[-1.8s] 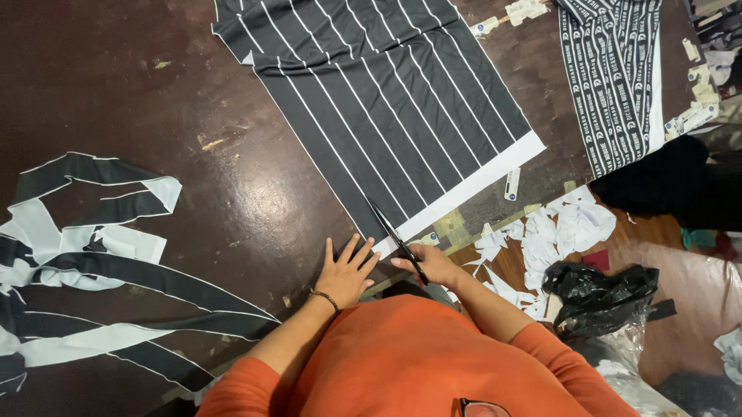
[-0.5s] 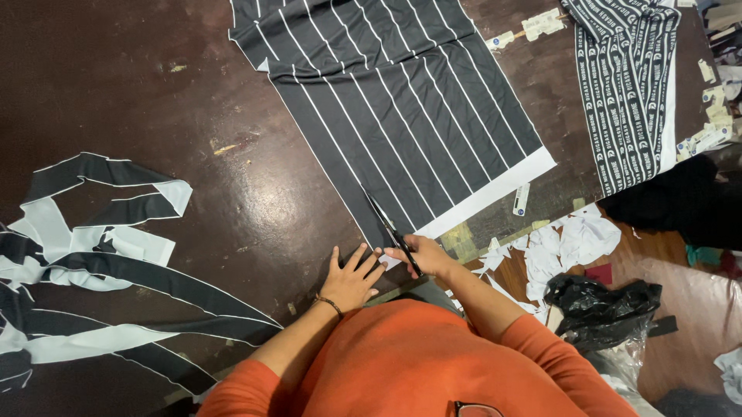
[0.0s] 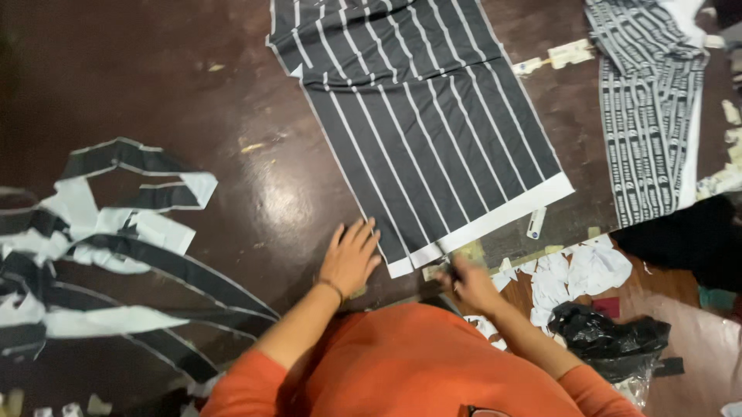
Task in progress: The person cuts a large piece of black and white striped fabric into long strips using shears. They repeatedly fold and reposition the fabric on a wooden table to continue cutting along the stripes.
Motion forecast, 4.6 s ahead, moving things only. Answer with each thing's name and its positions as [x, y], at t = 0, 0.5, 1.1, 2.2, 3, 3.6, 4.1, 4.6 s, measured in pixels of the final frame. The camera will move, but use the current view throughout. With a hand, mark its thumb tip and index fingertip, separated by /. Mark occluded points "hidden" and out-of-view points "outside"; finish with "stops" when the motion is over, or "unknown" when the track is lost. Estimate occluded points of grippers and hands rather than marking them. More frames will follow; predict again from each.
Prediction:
black metal shears: [448, 262] [478, 221] [441, 306] [422, 290] [415, 276] [410, 269] [408, 260] [403, 250]
large black fabric with white stripes: [415, 122] [424, 142] [419, 151] stops
left hand: [379, 258]/[379, 234] [382, 275]/[382, 247] [390, 300]/[397, 273] [387, 306]/[395, 278] [386, 305]/[394, 278] [387, 296]/[394, 268] [381, 285]/[382, 257] [380, 285]/[382, 258]
right hand: [449, 279]/[451, 275] [469, 244]/[489, 238] [440, 334]/[454, 339] [411, 306]/[425, 313] [405, 297]/[419, 304] [400, 291]/[415, 297] [400, 283]/[415, 288] [390, 270]/[405, 277]

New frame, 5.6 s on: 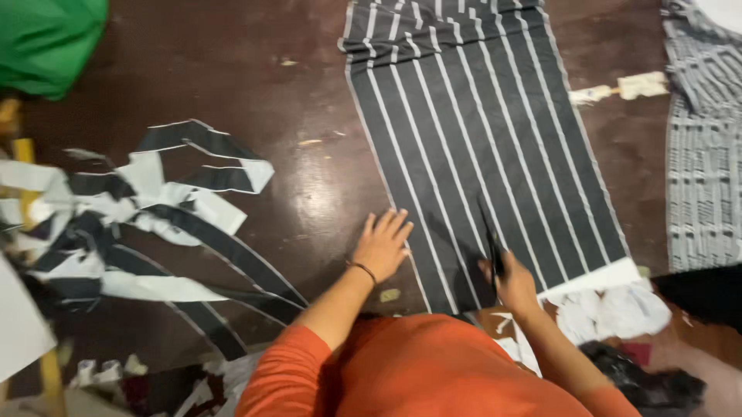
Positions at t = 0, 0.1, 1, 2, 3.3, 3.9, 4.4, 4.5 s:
black metal shears: [492, 241] [505, 226] [469, 318] [456, 300] [448, 280] [444, 272] [445, 269] [454, 275]
large black fabric with white stripes: [475, 151] [472, 149] [478, 174] stops
left hand: [408, 252]/[411, 224] [406, 251]/[409, 222] [423, 304]/[431, 278] [422, 311]/[432, 285] [419, 311]/[429, 286] [419, 310]/[428, 285] [422, 308]/[430, 283] [422, 294]/[426, 268]
right hand: [479, 266]/[495, 265] [493, 247]/[512, 244] [464, 344]/[479, 350] [447, 320]/[461, 329] [439, 299]/[452, 308] [435, 292]/[448, 300] [437, 291]/[451, 299] [447, 300]/[466, 304]

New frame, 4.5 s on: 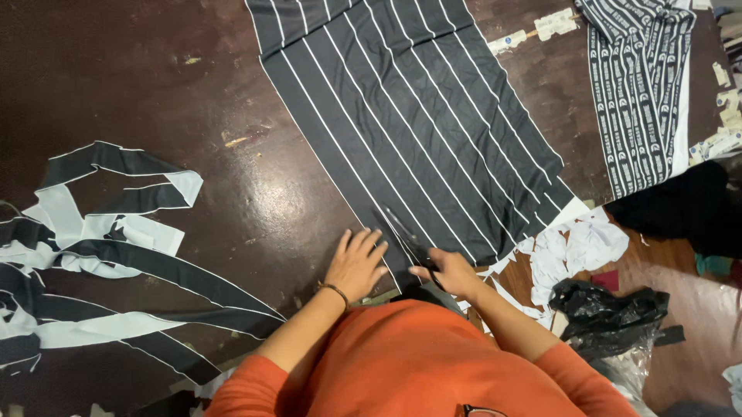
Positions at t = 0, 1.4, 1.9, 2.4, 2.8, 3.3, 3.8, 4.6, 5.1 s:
black metal shears: [415, 246] [440, 286] [432, 278] [429, 272] [424, 267] [418, 259] [414, 250] [461, 230] [507, 233]
large black fabric with white stripes: [413, 127] [413, 127] [413, 127] [413, 127] [413, 127] [413, 127] [413, 127] [414, 138] [422, 140]
left hand: [386, 271]/[386, 245] [394, 291]/[400, 262] [395, 293]/[398, 265] [394, 293]/[399, 265] [394, 294]/[399, 265] [394, 294]/[399, 265] [392, 292]/[397, 265] [384, 252]/[383, 225] [400, 286]/[403, 258]
right hand: [412, 272]/[432, 271] [439, 312]/[452, 317] [423, 298]/[438, 304] [420, 292]/[435, 299] [415, 287]/[430, 293] [411, 279]/[424, 284] [407, 272]/[423, 279] [446, 243]/[461, 242] [488, 247]/[504, 248]

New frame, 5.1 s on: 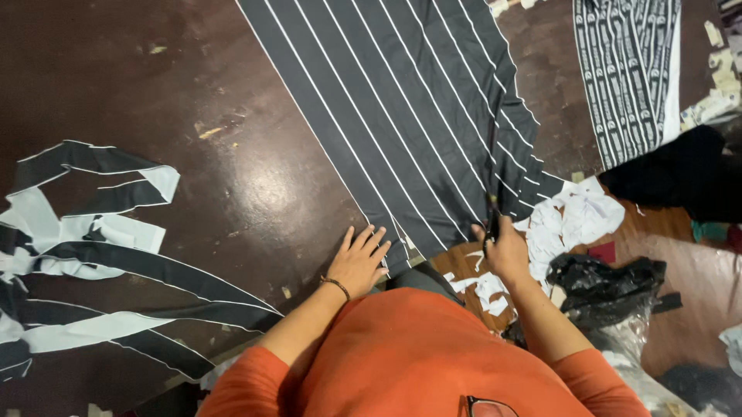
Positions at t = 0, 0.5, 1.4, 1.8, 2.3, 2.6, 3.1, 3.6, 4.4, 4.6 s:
black metal shears: [493, 212] [427, 265] [416, 254] [416, 253] [411, 248] [408, 242] [406, 237] [402, 231] [395, 218] [392, 214]
left hand: [387, 272]/[389, 244] [388, 273]/[390, 244] [389, 274]/[389, 246] [389, 274]/[389, 247] [387, 276]/[389, 247] [386, 276]/[389, 247] [384, 232]/[376, 203] [371, 214]/[352, 173] stops
right hand: [474, 228]/[491, 227] [424, 289]/[440, 293] [409, 276]/[424, 283] [409, 276]/[425, 282] [404, 267]/[417, 273] [403, 264]/[417, 269] [399, 258]/[413, 263] [395, 251]/[411, 258] [387, 238]/[404, 245] [387, 238]/[402, 246]

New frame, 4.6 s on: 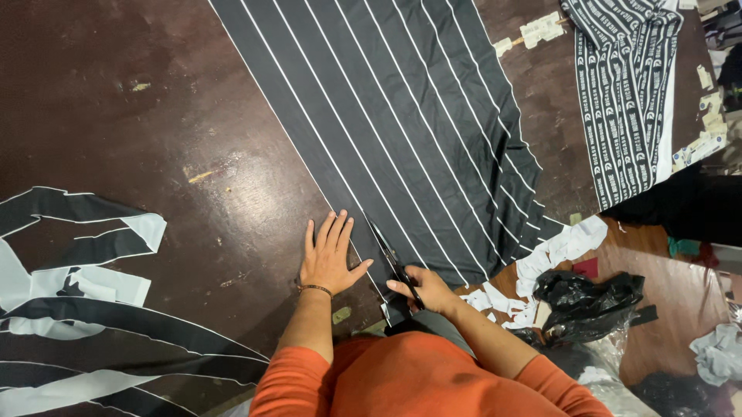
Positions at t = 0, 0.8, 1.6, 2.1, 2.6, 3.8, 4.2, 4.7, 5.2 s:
black metal shears: [393, 259] [385, 250] [377, 240] [370, 227] [361, 211] [347, 188] [419, 183] [480, 205] [464, 254]
large black fabric with white stripes: [397, 141] [397, 141] [397, 141] [397, 141] [397, 141] [397, 141] [386, 109] [383, 108] [402, 143]
left hand: [371, 260]/[353, 219] [370, 262]/[351, 219] [365, 256]/[350, 220] [364, 256]/[348, 219] [362, 254]/[346, 217] [362, 252]/[347, 217] [342, 214]/[331, 187] [353, 251]/[347, 215] [381, 290]/[377, 260]
right hand: [388, 286]/[403, 293] [376, 269]/[394, 276] [367, 259]/[384, 267] [356, 246]/[373, 254] [351, 230]/[367, 240] [336, 207]/[355, 219] [411, 206]/[425, 205] [466, 220]/[483, 215] [444, 272]/[464, 264]

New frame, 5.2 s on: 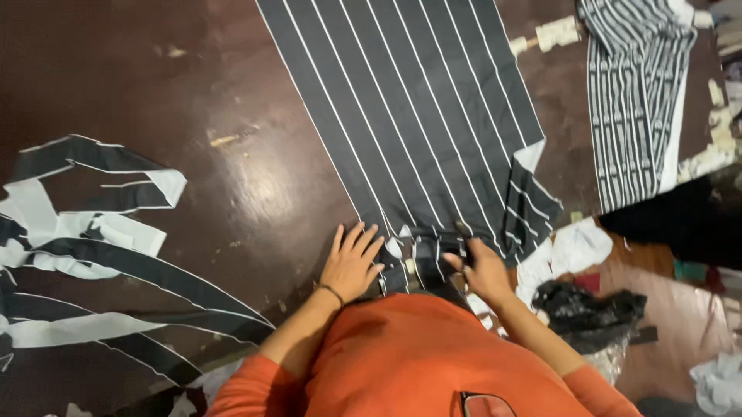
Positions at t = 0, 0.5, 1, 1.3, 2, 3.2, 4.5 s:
black metal shears: [465, 241] [417, 271] [404, 265] [401, 262] [396, 254] [388, 234] [381, 221]
left hand: [383, 268]/[382, 239] [383, 275]/[385, 248] [388, 286]/[386, 259] [386, 287]/[384, 259] [384, 289]/[383, 260] [365, 217]/[345, 174] [363, 219]/[345, 175]
right hand: [445, 256]/[464, 251] [407, 294]/[421, 302] [395, 288]/[409, 295] [388, 279]/[403, 288] [386, 272]/[403, 283] [376, 252]/[391, 261] [367, 238]/[383, 250]

